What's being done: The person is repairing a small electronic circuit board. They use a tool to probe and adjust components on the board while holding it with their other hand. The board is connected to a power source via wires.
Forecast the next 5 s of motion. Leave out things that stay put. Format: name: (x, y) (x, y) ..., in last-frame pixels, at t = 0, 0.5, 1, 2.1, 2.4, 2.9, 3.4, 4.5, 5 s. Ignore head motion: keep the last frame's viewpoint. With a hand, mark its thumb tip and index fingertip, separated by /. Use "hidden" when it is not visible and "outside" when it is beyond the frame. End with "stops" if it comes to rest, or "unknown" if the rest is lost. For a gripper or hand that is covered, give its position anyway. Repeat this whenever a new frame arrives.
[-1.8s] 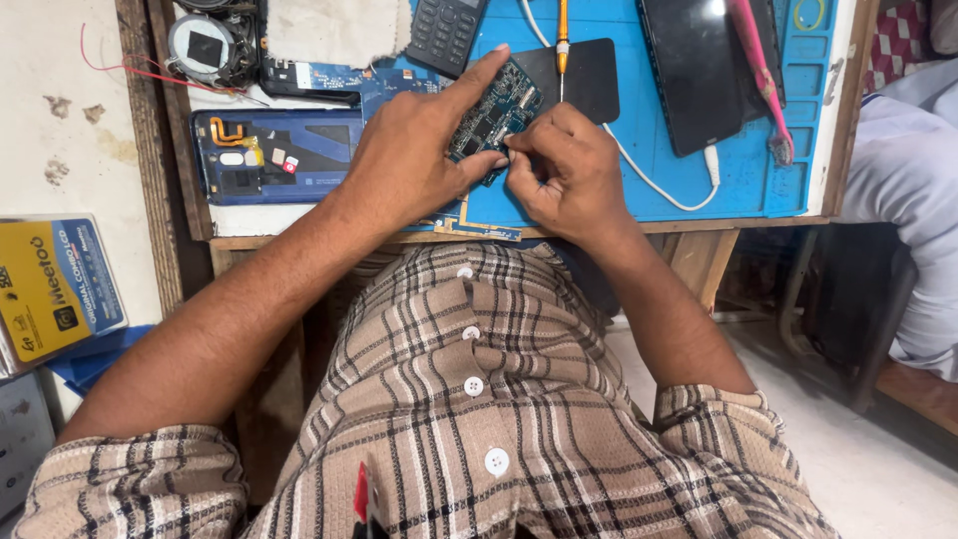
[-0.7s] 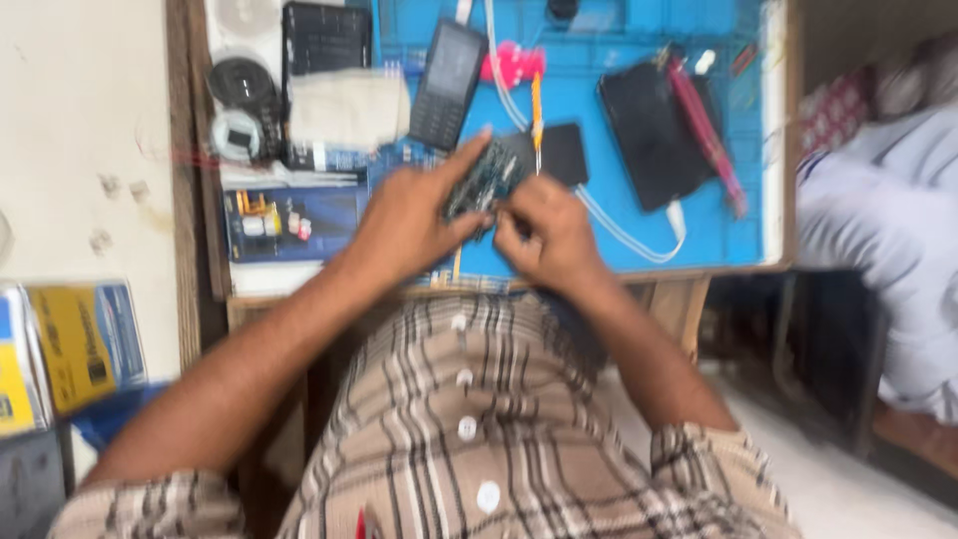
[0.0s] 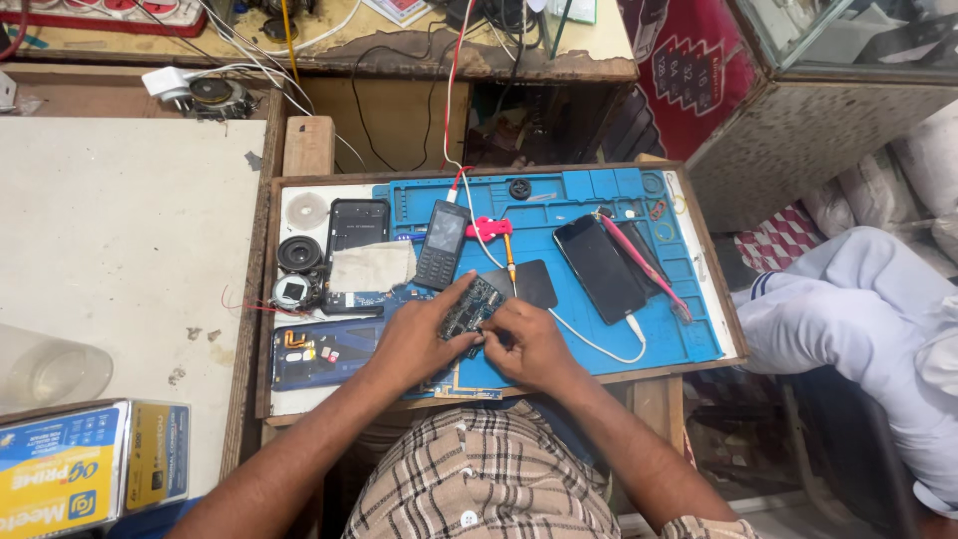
left hand: (476, 342)/(472, 268) (471, 336)/(468, 265) (471, 334)/(465, 263) (473, 346)/(462, 275) (475, 353)/(465, 277) (474, 355)/(463, 277) (465, 345)/(472, 291) stops

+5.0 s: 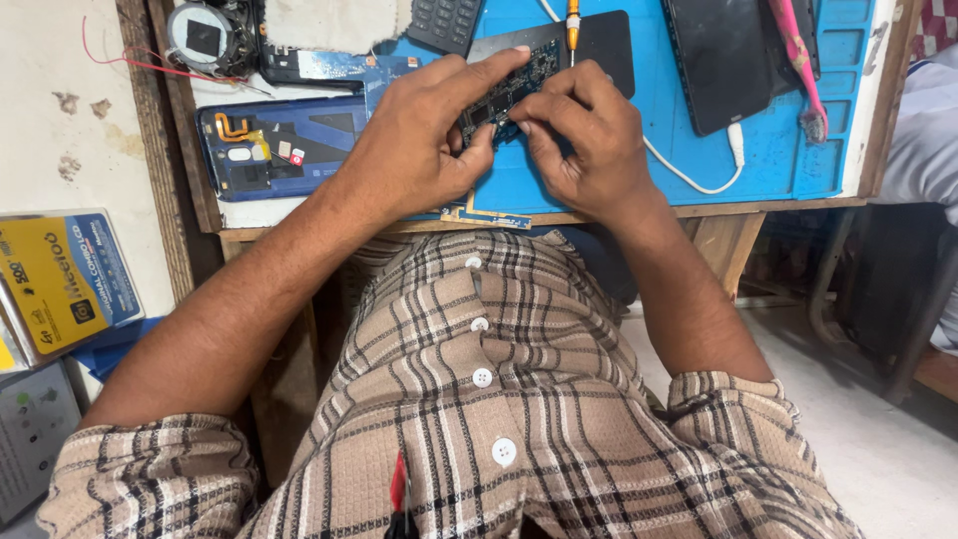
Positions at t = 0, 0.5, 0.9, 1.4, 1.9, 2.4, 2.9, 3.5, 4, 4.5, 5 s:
small dark teal circuit board: (509, 93) (501, 85) (521, 60) (533, 58) (527, 63) (521, 59) (526, 100) (521, 100) (533, 88) (520, 123) (520, 127)
small thin metal tool: (512, 120) (527, 103) (542, 88) hidden hidden hidden hidden hidden hidden hidden hidden
left hand: (484, 134)/(522, 51) (486, 133)/(506, 36) (508, 143)/(521, 5) (503, 129)/(536, 12) (504, 129)/(533, 12) (502, 138)/(504, 11) (506, 167)/(509, 60) (500, 141)/(493, 61) (514, 133)/(503, 47) (521, 183)/(495, 88) (527, 189)/(488, 96)
right hand: (523, 121)/(520, 108) (531, 120)/(528, 104) (543, 100)/(540, 76) (549, 110)/(540, 86) (540, 108)/(536, 93) (559, 94)/(553, 75) (588, 109)/(584, 88) (580, 137)/(579, 125) (579, 131)/(581, 110) (604, 125)/(602, 119) (566, 154)/(563, 131)

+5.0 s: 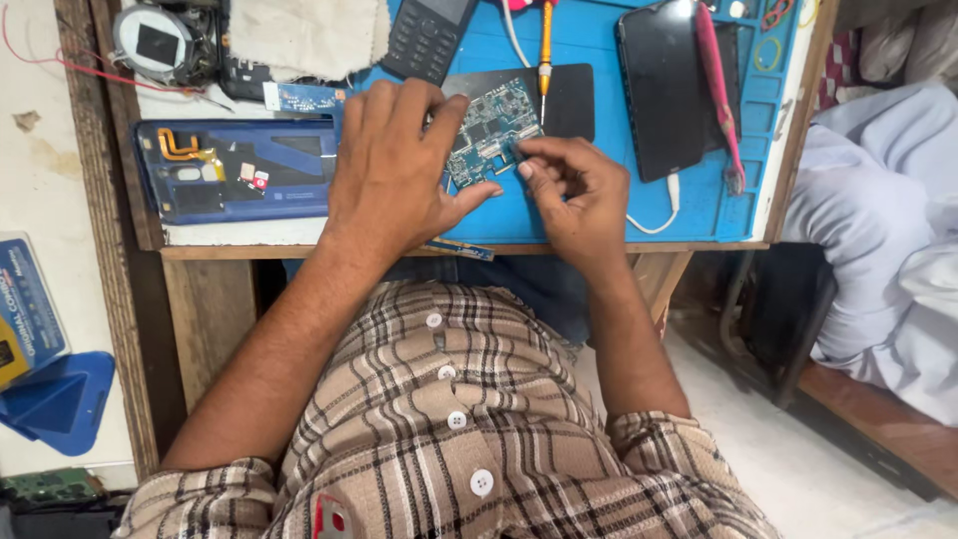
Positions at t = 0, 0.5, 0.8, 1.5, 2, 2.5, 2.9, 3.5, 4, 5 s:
small dark teal circuit board: (488, 135) (495, 107) (494, 107) (489, 108) (501, 99) (510, 103) (497, 114) (489, 154) stops
left hand: (490, 195)/(460, 102) (490, 178)/(462, 83) (490, 178)/(461, 79) (491, 176)/(467, 75) (490, 168)/(497, 62) (493, 174)/(502, 83) (485, 168)/(500, 92) (481, 187)/(481, 123) (481, 185)/(480, 129) (487, 183)/(480, 114)
right hand: (527, 164)/(526, 143) (512, 139)/(508, 123) (505, 138)/(504, 121) (509, 150)/(507, 111) (545, 131)/(550, 116) (611, 86)/(622, 66) (544, 147)/(541, 124) (514, 175)/(516, 164) stops

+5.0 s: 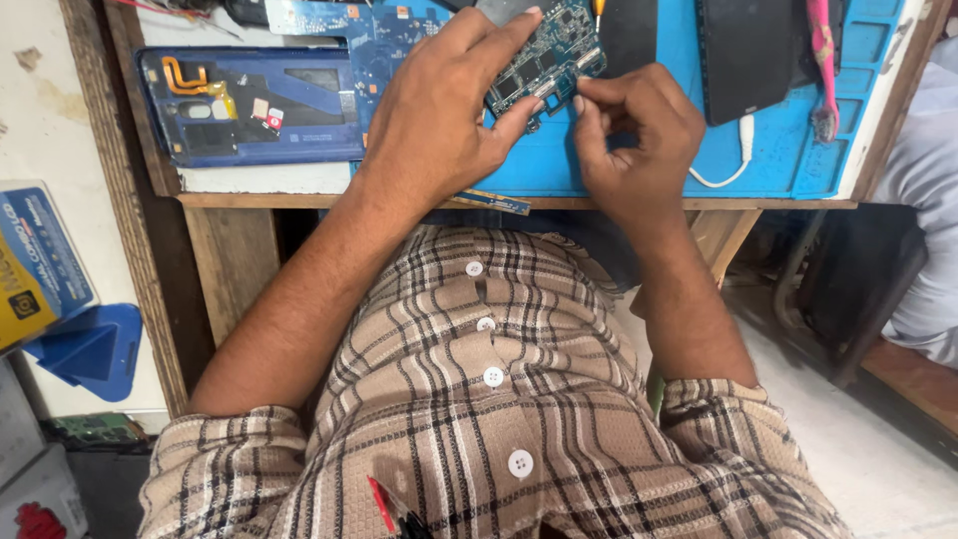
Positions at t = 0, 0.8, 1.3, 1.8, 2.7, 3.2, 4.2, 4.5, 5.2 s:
small dark teal circuit board: (542, 63) (547, 63) (548, 67) (548, 70) (555, 25) (558, 22) (566, 14) (569, 10) (560, 14)
left hand: (537, 107)/(534, 15) (536, 106)/(535, 17) (536, 109)/(534, 27) (541, 112)/(536, 23) (545, 77)/outside (547, 76)/outside (559, 74)/outside (560, 71)/outside (558, 68)/outside
right hand: (577, 95)/(580, 84) (564, 108)/(564, 93) (574, 98)/(576, 92) (572, 103)/(573, 97) (560, 94)/(563, 68) (557, 107)/(558, 83) (581, 78)/(587, 56) (582, 72)/(586, 45) (584, 60)/(587, 37)

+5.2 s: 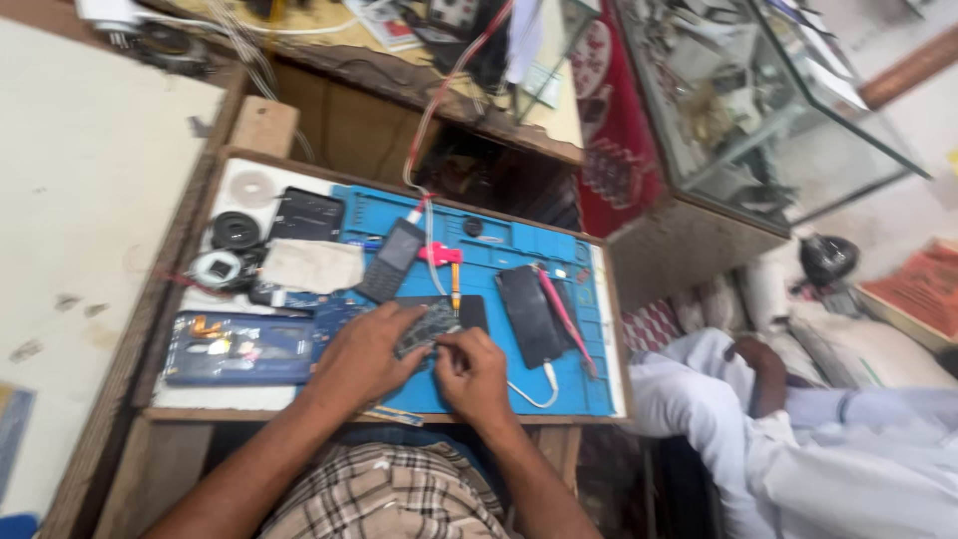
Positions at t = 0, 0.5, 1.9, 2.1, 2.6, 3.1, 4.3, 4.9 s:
right hand: (444, 352)/(444, 340) (446, 356)/(442, 340) (447, 362)/(442, 359) (449, 363)/(443, 360) (441, 366)/(439, 362) (435, 356)/(440, 342) (433, 366)/(440, 341) (429, 365)/(439, 341)

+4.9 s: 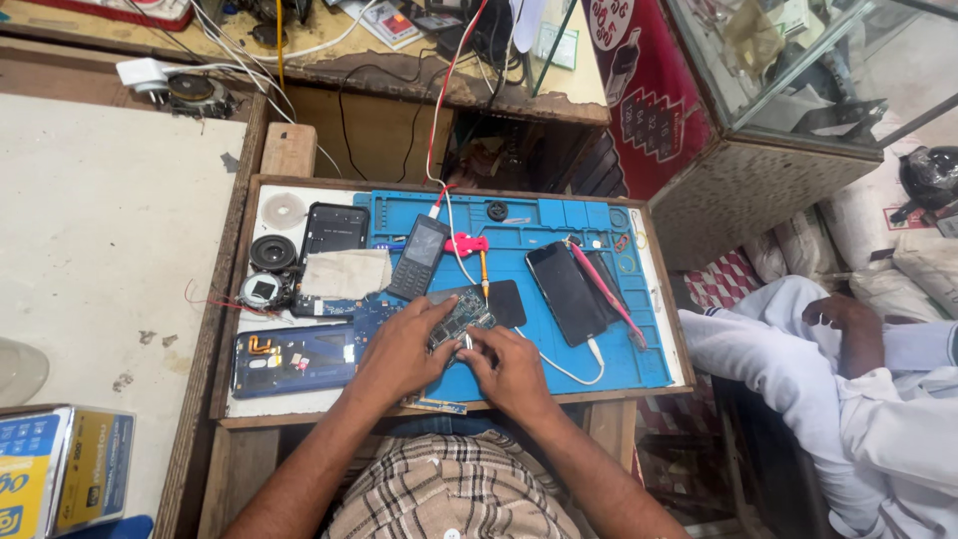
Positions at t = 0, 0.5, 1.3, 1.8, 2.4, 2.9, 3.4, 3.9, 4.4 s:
small dark teal circuit board: (460, 319) (459, 323) (456, 321) (458, 339) stops
small thin metal tool: (469, 341) (471, 345) (471, 352) (471, 355) (475, 360) (475, 362) (484, 351) hidden hidden
left hand: (454, 346)/(453, 298) (455, 350)/(454, 298) (454, 350)/(451, 301) (456, 368)/(452, 318) (457, 369)/(452, 320) (461, 371)/(453, 322) (464, 372)/(456, 321) stops
right hand: (461, 355)/(469, 331) (466, 358)/(468, 331) (468, 356)/(464, 333) (473, 371)/(474, 350) (481, 364)/(477, 350) (484, 362)/(483, 353) (490, 354)/(488, 349) stops

